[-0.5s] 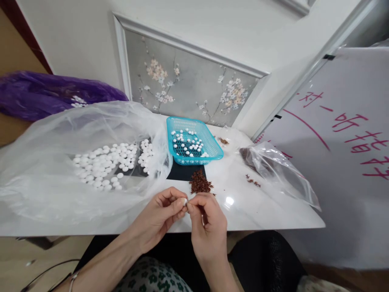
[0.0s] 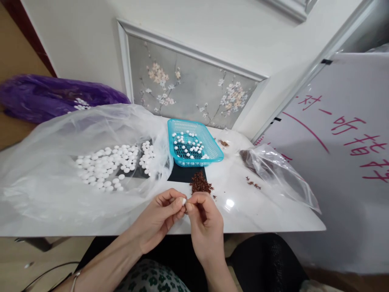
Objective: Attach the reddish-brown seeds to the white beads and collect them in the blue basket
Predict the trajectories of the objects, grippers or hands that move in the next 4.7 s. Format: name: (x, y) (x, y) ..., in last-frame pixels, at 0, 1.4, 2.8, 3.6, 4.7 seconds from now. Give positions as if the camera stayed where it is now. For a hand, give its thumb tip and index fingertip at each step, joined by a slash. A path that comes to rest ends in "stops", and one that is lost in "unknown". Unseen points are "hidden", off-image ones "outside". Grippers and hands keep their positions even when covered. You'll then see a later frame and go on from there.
left hand: (184, 201)/(182, 204) (188, 204)/(185, 200) (130, 174)/(134, 173) (191, 200)/(194, 201) (190, 202)/(190, 202)
right hand: (192, 203)/(189, 210) (192, 207)/(181, 204) (216, 187)/(211, 190) (207, 203)/(205, 203) (200, 207)/(198, 212)

